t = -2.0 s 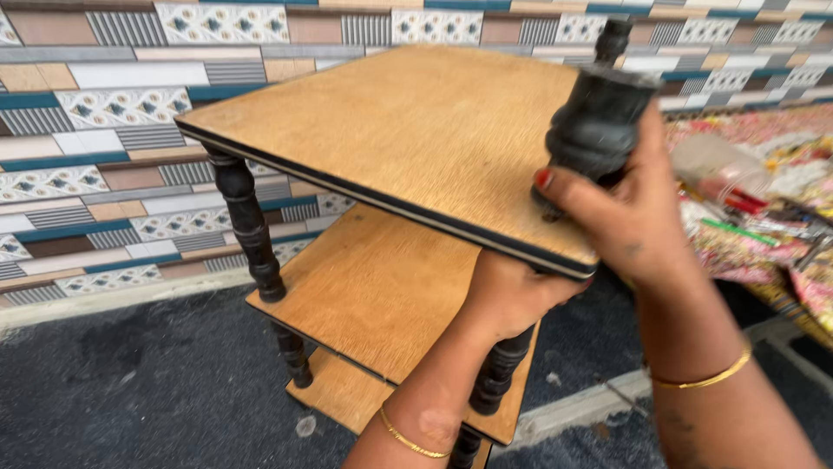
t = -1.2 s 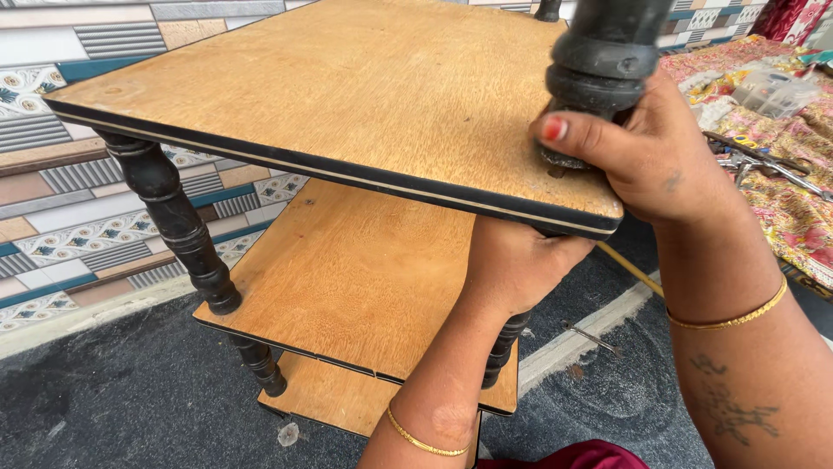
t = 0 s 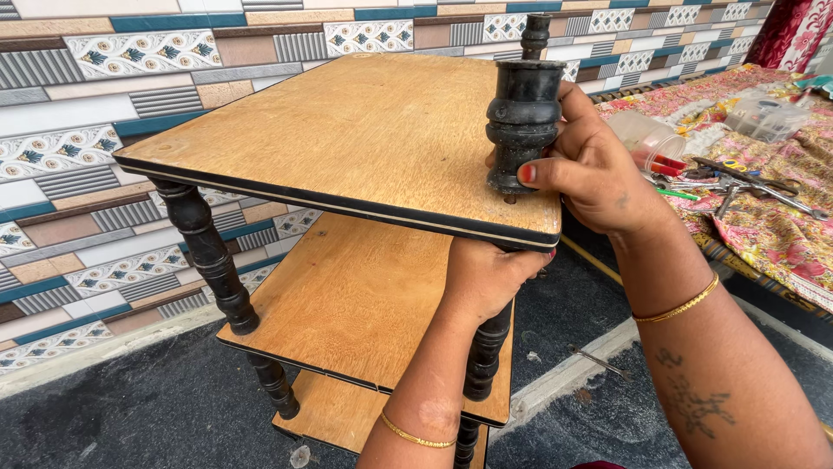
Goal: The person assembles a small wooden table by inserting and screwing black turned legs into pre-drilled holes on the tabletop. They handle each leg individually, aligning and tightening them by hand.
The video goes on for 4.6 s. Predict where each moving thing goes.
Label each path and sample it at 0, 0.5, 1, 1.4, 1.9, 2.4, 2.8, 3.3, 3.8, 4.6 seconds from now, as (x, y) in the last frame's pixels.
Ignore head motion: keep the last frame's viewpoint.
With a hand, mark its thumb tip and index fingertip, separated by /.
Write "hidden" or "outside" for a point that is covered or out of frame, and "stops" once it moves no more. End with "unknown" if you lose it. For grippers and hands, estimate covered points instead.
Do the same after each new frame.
short black turned leg with screw: (523, 124) (527, 121) (523, 125) (527, 127) (531, 127) (528, 126) (528, 125) (528, 125) (516, 127) (507, 133)
left hand: (553, 247)/(543, 239) (548, 251)/(543, 244) (546, 252)/(540, 243) (548, 251)/(539, 238) (548, 252)/(540, 238) (549, 253)/(542, 237) (549, 252)/(542, 237) (551, 253)/(543, 245) (553, 247)/(531, 219) (554, 251)/(523, 242)
right hand: (526, 172)/(521, 85) (513, 168)/(512, 104) (504, 178)/(503, 115) (488, 181)/(513, 117) (523, 169)/(519, 106) (501, 172)/(516, 113) (498, 174)/(511, 127) (495, 162)/(509, 124) (485, 171)/(497, 126) (489, 167)/(489, 134)

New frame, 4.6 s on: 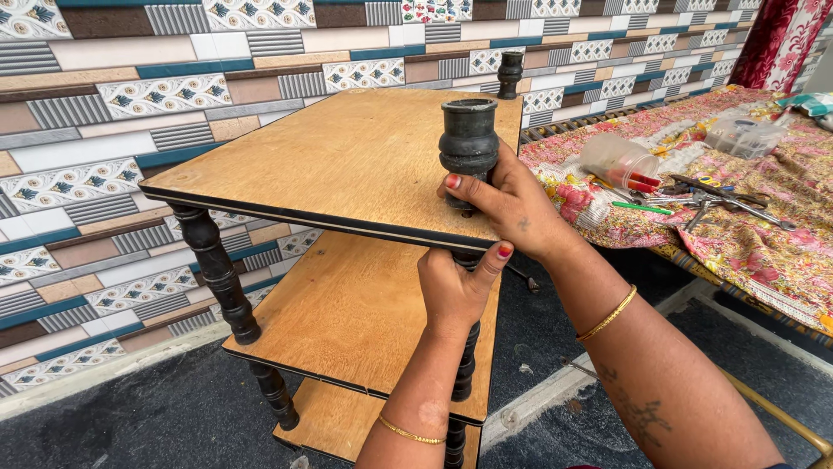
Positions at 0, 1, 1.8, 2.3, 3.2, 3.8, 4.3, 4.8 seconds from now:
short black turned leg with screw: (469, 151) (467, 152) (478, 154) (464, 152) (470, 149) (473, 150) (472, 137) (628, 237)
right hand: (453, 179)/(456, 152) (455, 181)/(454, 156) (459, 186)/(466, 137) (475, 125)/(443, 92) (449, 122)/(472, 86) (462, 121)/(482, 91) (460, 142)/(474, 64) (649, 224)/(638, 215)

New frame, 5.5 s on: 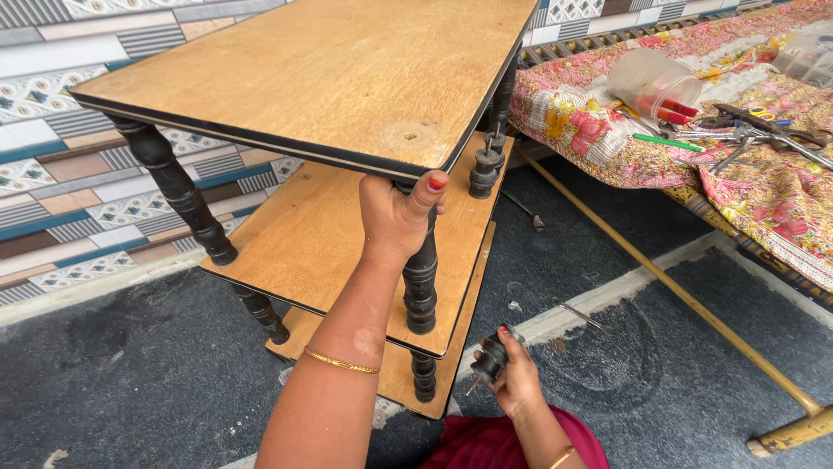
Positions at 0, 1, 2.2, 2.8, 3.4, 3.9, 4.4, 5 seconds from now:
short black turned leg with screw: (495, 357) (504, 351) (540, 356) (595, 329) (661, 297) (686, 17) outside (537, 8)
three-tier wooden table: (332, 63) (344, 43) (350, 26) (344, 26) (323, 15) (322, 8) (321, 15) (320, 16)
left hand: (443, 177)/(438, 182) (520, 151)/(493, 141) (546, 134)/(512, 132) (548, 158)/(511, 148) (484, 168)/(469, 116) (508, 175)/(469, 99) (512, 161)/(470, 103) (512, 160)/(474, 109)
right hand: (505, 331)/(498, 334) (520, 329)/(515, 332) (546, 339)/(553, 337) (571, 311)/(583, 316) (663, 275)/(686, 270) (654, 43)/outside (549, 37)/outside (507, 49)/outside

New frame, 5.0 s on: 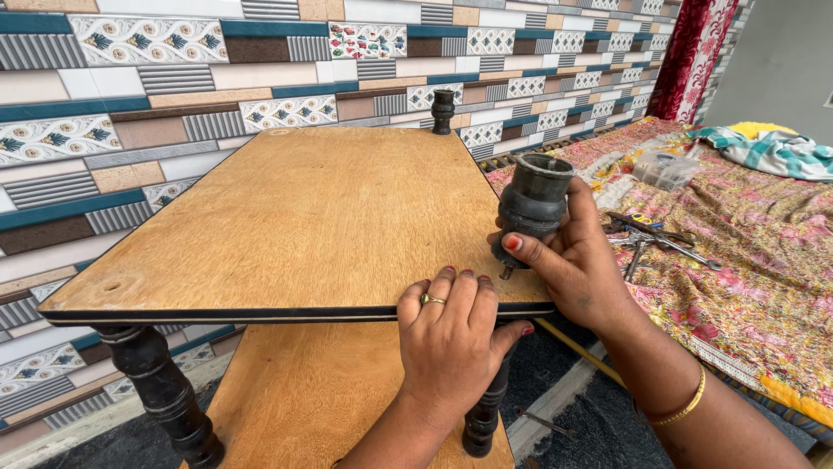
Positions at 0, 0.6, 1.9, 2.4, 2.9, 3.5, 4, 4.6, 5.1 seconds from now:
short black turned leg with screw: (531, 208) (520, 215) (513, 219) (515, 219) (521, 217) (517, 217) (515, 219) (502, 217) (517, 206)
left hand: (528, 329)/(488, 287) (528, 330)/(491, 286) (530, 329)/(493, 293) (532, 331)/(492, 287) (533, 330)/(489, 290) (530, 327)/(490, 280) (532, 348)/(486, 315) (522, 312)/(507, 290) (524, 311)/(518, 295)
right hand: (512, 240)/(535, 181) (507, 245)/(519, 185) (503, 260)/(506, 193) (513, 266)/(503, 195) (496, 266)/(518, 191) (502, 268)/(514, 191) (508, 266)/(501, 203) (490, 265)/(501, 194) (503, 244)/(509, 190)

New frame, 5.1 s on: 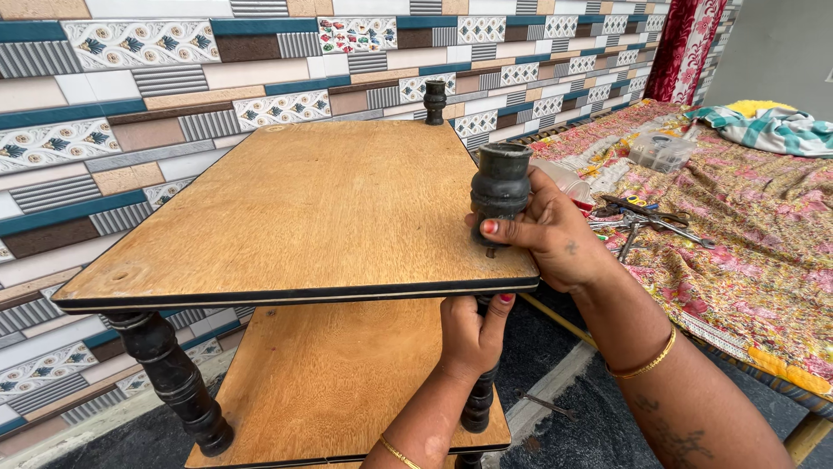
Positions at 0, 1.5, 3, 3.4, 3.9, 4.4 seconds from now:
short black turned leg with screw: (500, 191) (580, 304) (510, 197) (498, 201) (499, 198) (511, 195)
three-tier wooden table: (329, 201) (335, 220) (331, 208) (328, 208) (320, 208) (316, 209)
left hand: (510, 290)/(505, 277) (513, 308)/(494, 290) (522, 290)/(476, 262) (520, 294)/(474, 258) (518, 297)/(475, 257) (540, 250)/(466, 216)
right hand: (487, 227)/(492, 177) (533, 307)/(575, 268) (482, 246)/(521, 133) (507, 202)/(487, 152) (523, 189)/(541, 156) (487, 177)/(534, 143)

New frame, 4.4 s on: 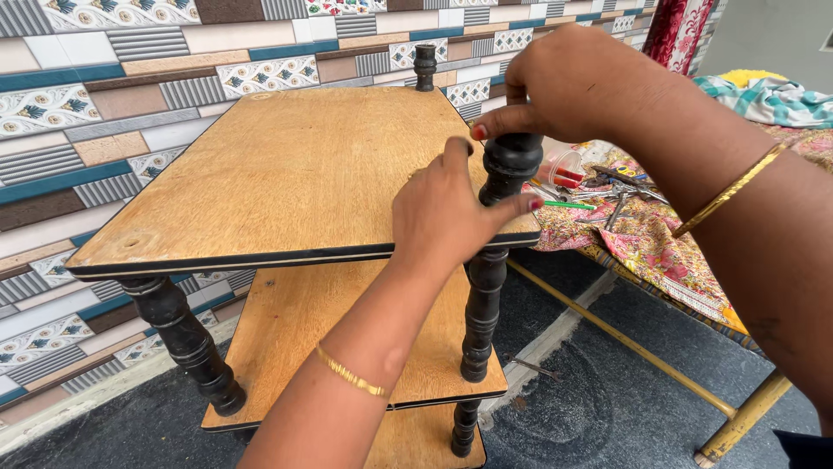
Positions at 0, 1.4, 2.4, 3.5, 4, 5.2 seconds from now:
left hand: (538, 207)/(467, 177) (516, 213)/(491, 187) (513, 212)/(493, 184) (518, 211)/(497, 170) stops
right hand: (488, 138)/(533, 105) (498, 131)/(495, 106) (494, 107)/(520, 94) (473, 148)/(459, 125) (495, 146)/(484, 118) (486, 149)/(470, 123)

